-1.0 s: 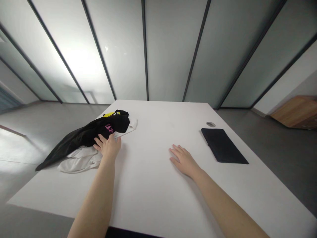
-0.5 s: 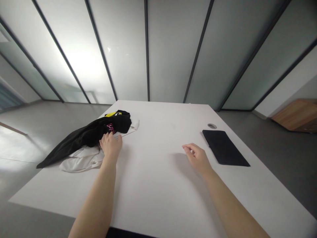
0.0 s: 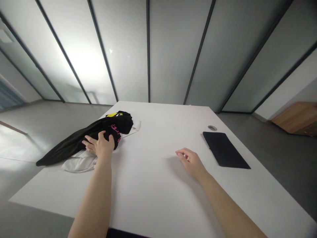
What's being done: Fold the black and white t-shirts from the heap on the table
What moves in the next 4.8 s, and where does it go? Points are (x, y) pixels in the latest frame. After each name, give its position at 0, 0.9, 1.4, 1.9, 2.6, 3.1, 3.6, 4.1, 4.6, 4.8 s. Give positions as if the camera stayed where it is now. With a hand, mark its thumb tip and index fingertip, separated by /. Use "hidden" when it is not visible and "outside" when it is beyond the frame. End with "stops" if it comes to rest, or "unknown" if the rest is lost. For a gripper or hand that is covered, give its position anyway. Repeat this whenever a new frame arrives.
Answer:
black t-shirt with pink lettering: (94, 136) (119, 144) (155, 149) (156, 150) (155, 146) (156, 150) (161, 159) (167, 162) (163, 180) (163, 182)
left hand: (112, 136)/(106, 133) (149, 145)/(150, 140) (143, 144)/(142, 146) (126, 133)/(129, 131) (154, 150)/(151, 148) (163, 166)/(160, 169) (148, 150)/(147, 143) (157, 167)/(157, 169) (153, 160)/(166, 147) (153, 165)/(167, 158)
right hand: (178, 153)/(175, 155) (154, 148)/(153, 146) (202, 146)/(202, 140) (178, 157)/(175, 155) (192, 148)/(188, 145) (166, 161)/(172, 142) (188, 153)/(183, 146) (183, 151)/(187, 146) (175, 172)/(162, 165) (173, 172)/(162, 168)

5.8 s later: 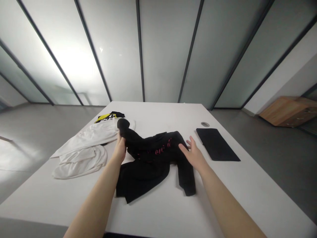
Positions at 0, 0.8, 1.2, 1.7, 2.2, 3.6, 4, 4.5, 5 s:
black t-shirt with pink lettering: (154, 159) (159, 147) (158, 167) (157, 147) (158, 146) (156, 147) (155, 137) (155, 137) (155, 142)
right hand: (180, 145)/(188, 137) (202, 136)/(208, 133) (194, 155)/(193, 154) (181, 145)/(186, 135) (164, 155)/(160, 159) (192, 149)/(191, 145) (197, 139)/(200, 139) (196, 145)/(193, 140) (197, 152)/(194, 153)

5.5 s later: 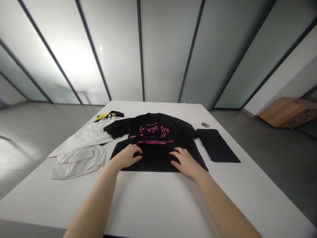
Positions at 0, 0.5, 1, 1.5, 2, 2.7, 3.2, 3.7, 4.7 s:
black t-shirt with pink lettering: (156, 142) (155, 144) (155, 145) (156, 145) (156, 155) stops
left hand: (141, 157)/(142, 154) (142, 171)/(143, 173) (123, 152)/(117, 153) (133, 144)/(135, 137) (128, 144)/(124, 148) (139, 146)/(139, 146) (140, 150)/(139, 147) (133, 147)/(126, 143) (118, 141)/(112, 140)
right hand: (173, 160)/(169, 153) (173, 167)/(173, 168) (190, 152)/(194, 152) (188, 147)/(187, 138) (191, 147)/(190, 150) (192, 131)/(193, 129) (203, 128)/(202, 122) (180, 133)/(182, 126) (191, 148)/(196, 149)

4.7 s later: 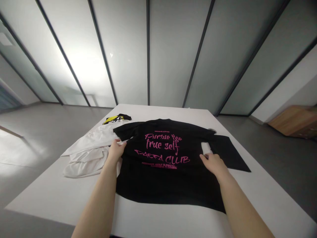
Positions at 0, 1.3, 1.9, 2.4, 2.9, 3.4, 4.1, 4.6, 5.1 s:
black t-shirt with pink lettering: (163, 160) (165, 159) (165, 159) (167, 159) (168, 154) (168, 150) (168, 149) (168, 153) (169, 157)
left hand: (127, 143)/(121, 142) (156, 163)/(155, 161) (134, 146)/(126, 148) (136, 141)/(131, 140) (136, 144)/(128, 137) (133, 148)/(131, 149) (132, 160)/(134, 152) (129, 167)/(130, 165) (150, 160)/(148, 161)
right hand: (199, 154)/(203, 155) (203, 151)/(204, 149) (202, 152)/(209, 151) (203, 149)/(199, 147) (202, 151)/(204, 150) (207, 151)/(207, 150) (206, 165)/(205, 152) (209, 175)/(211, 177) (185, 162)/(184, 159)

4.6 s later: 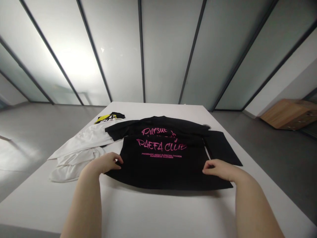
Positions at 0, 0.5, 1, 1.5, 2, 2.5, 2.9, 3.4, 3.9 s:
black t-shirt with pink lettering: (161, 151) (162, 156) (162, 156) (162, 155) (162, 151) (161, 166) stops
left hand: (120, 169)/(122, 166) (142, 160)/(140, 161) (156, 183)/(152, 176) (152, 190)/(155, 188) (149, 175)/(151, 179) (156, 183)/(150, 185) (147, 170)/(143, 162) (149, 168)/(145, 161) (153, 144)/(154, 143)
right hand: (202, 172)/(205, 174) (178, 161)/(177, 157) (173, 183)/(172, 175) (173, 189)/(170, 188) (176, 185)/(172, 181) (175, 183)/(174, 187) (179, 167)/(176, 158) (176, 183)/(175, 164) (171, 146)/(170, 142)

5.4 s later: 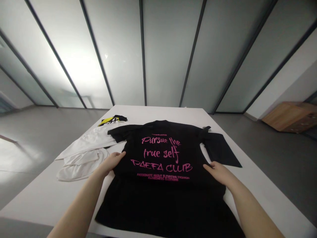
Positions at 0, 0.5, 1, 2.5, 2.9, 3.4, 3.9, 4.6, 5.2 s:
black t-shirt with pink lettering: (162, 172) (163, 172) (163, 172) (163, 171) (164, 171) (164, 170) (164, 164) (164, 168) (165, 179)
left hand: (126, 153)/(123, 158) (131, 149)/(131, 151) (129, 145)/(132, 150) (127, 155)/(123, 151) (123, 159)/(126, 159) (123, 168)/(120, 163) (120, 175)/(121, 176) (128, 165)/(125, 158) (130, 169)/(126, 168)
right hand: (203, 164)/(206, 169) (204, 156)/(204, 159) (202, 155)/(205, 159) (209, 159)/(212, 157) (206, 163)/(205, 160) (208, 172)/(209, 162) (211, 174)/(206, 175) (199, 163)/(203, 158) (199, 166)/(204, 169)

